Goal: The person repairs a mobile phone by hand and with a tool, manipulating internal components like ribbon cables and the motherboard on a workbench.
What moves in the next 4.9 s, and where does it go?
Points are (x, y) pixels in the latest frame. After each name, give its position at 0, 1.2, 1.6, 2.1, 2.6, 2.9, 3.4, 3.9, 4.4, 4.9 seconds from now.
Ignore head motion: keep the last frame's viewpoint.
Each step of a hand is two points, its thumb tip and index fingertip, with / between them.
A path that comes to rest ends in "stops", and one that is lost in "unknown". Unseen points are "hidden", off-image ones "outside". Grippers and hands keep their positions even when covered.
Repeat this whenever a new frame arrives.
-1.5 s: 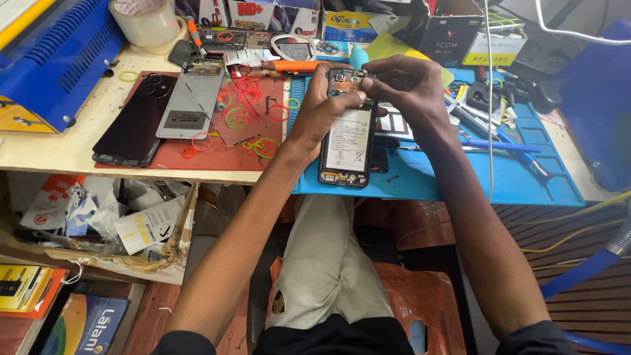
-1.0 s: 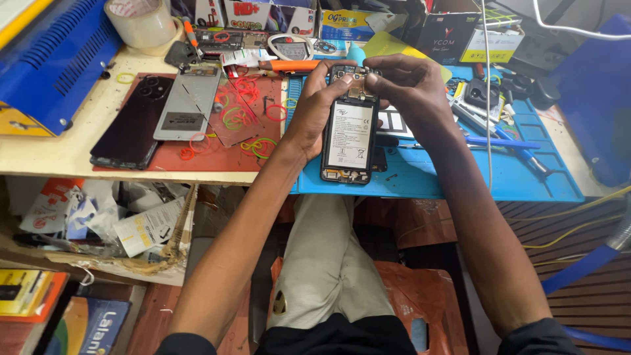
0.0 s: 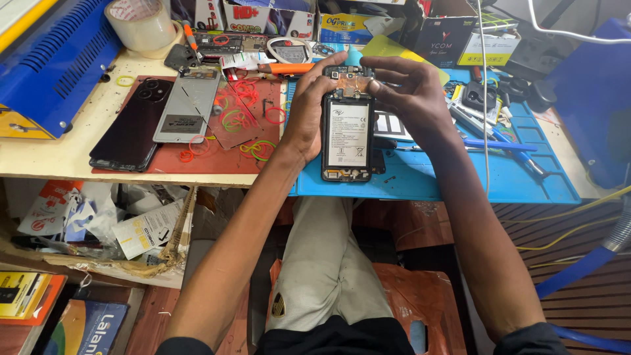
opened smartphone with exposed battery and motherboard: (348, 124) (352, 124) (348, 129) (348, 131) (347, 130) (345, 131) (347, 132) (356, 108) (359, 103) (361, 105)
left hand: (334, 80)/(349, 52) (352, 80)/(358, 57) (344, 72)/(354, 71) (345, 69)/(344, 69) (356, 79)/(334, 57) (355, 83)/(331, 55) (352, 87)/(343, 72) (360, 99)/(345, 53) (364, 98)/(355, 38) (367, 97)/(359, 30)
right hand: (369, 88)/(364, 61) (366, 83)/(364, 66) (359, 88)/(357, 75) (358, 94)/(354, 80) (364, 93)/(366, 73) (363, 93)/(367, 72) (370, 82)/(369, 77) (377, 82)/(379, 39) (379, 79)/(389, 29) (378, 78)/(391, 34)

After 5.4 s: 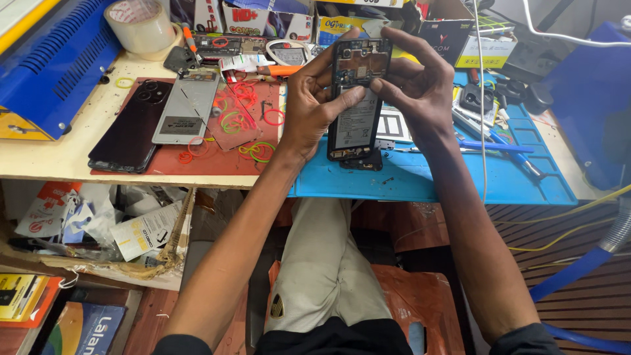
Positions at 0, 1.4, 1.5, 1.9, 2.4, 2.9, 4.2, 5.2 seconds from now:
opened smartphone with exposed battery and motherboard: (358, 102) (359, 103) (360, 102) (361, 102) (359, 100) (353, 112) (356, 117) (336, 103)
left hand: (362, 97)/(353, 32) (361, 89)/(352, 31) (362, 89)/(354, 30) (364, 90)/(357, 30) (360, 85)/(351, 26) (351, 93)/(354, 43) (346, 81)/(361, 67) (341, 67)/(348, 61)
right hand: (372, 86)/(387, 29) (373, 82)/(385, 31) (374, 81)/(386, 30) (373, 81)/(385, 32) (372, 78)/(382, 27) (377, 73)/(372, 45) (375, 72)/(372, 52) (365, 88)/(372, 55)

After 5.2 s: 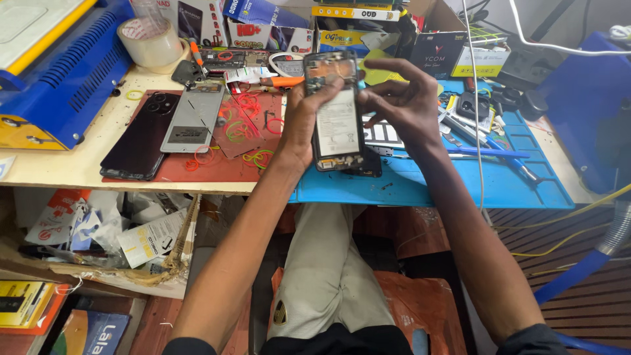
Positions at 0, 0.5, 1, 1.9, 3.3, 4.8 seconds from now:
opened smartphone with exposed battery and motherboard: (335, 111) (309, 107) (313, 99) (324, 80) (346, 148) (345, 149)
left hand: (339, 78)/(347, 72) (298, 83)/(317, 71) (312, 84)/(331, 65) (314, 76)/(291, 35) (342, 81)/(376, 99) (340, 97)/(356, 97)
right hand: (362, 97)/(369, 66) (369, 97)/(370, 89) (375, 134)/(365, 128) (395, 92)/(388, 91) (377, 92)/(376, 83) (358, 102)/(358, 91)

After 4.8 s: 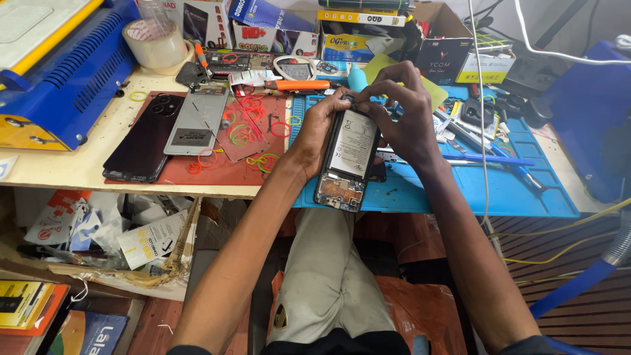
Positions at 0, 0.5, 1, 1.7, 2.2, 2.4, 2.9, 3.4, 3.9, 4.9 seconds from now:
opened smartphone with exposed battery and motherboard: (349, 153) (349, 153) (350, 152) (349, 153) (350, 154) (350, 155) (349, 153) (347, 152) (344, 157) (330, 85)
left hand: (345, 101)/(360, 101) (345, 102)/(358, 102) (345, 94)/(372, 91) (350, 98)/(365, 96) (348, 92)/(375, 106) (347, 83)/(381, 106) (324, 76)/(380, 97) (333, 79)/(378, 104) (329, 76)/(380, 105) (322, 79)/(330, 62)
right hand: (362, 106)/(362, 96) (362, 106)/(362, 98) (359, 104)/(361, 79) (361, 108)/(355, 90) (362, 106)/(354, 90) (362, 105)/(358, 90) (360, 103)/(356, 89) (361, 101)/(356, 91) (361, 110)/(353, 95) (378, 106)/(383, 98)

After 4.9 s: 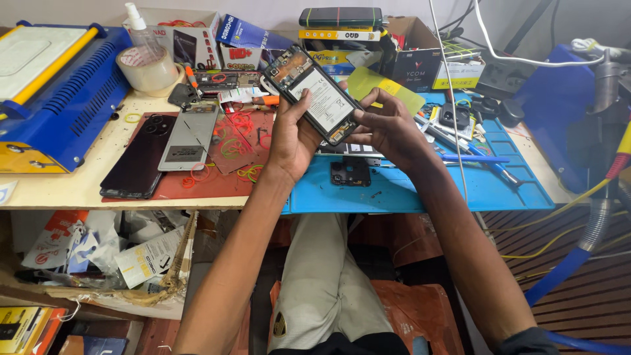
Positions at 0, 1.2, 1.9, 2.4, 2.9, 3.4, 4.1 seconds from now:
opened smartphone with exposed battery and motherboard: (314, 96) (305, 110) (323, 105) (315, 103) (316, 97) (294, 96) (300, 95)
left hand: (306, 90)/(313, 75) (314, 92)/(321, 93) (328, 112)/(337, 93) (312, 91)/(324, 88) (303, 78)/(320, 80) (283, 80)/(296, 82) (279, 81)/(297, 81)
right hand: (360, 113)/(365, 105) (354, 123)/(347, 117) (359, 118)/(352, 107) (360, 114)/(353, 105) (352, 123)/(348, 108) (344, 125)/(339, 118) (336, 126)/(338, 123)

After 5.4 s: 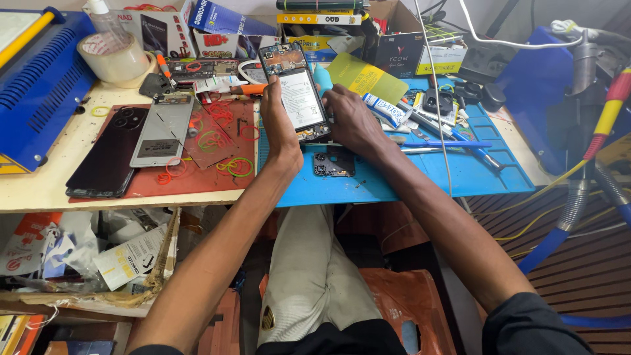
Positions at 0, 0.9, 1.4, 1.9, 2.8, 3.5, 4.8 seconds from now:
opened smartphone with exposed battery and motherboard: (295, 93) (293, 93) (295, 92) (293, 92) (265, 89) (263, 87) (323, 114)
left hand: (272, 79)/(293, 79) (270, 75)/(298, 74) (272, 75)/(303, 75) (268, 76)/(297, 76) (245, 79)/(266, 73) (237, 87)/(253, 73) (320, 99)/(324, 84)
right hand: (329, 118)/(326, 105) (336, 117)/(342, 112) (333, 118)/(337, 112) (328, 115)/(334, 113) (331, 113)/(321, 105) (308, 142)/(299, 132) (338, 85)/(338, 73)

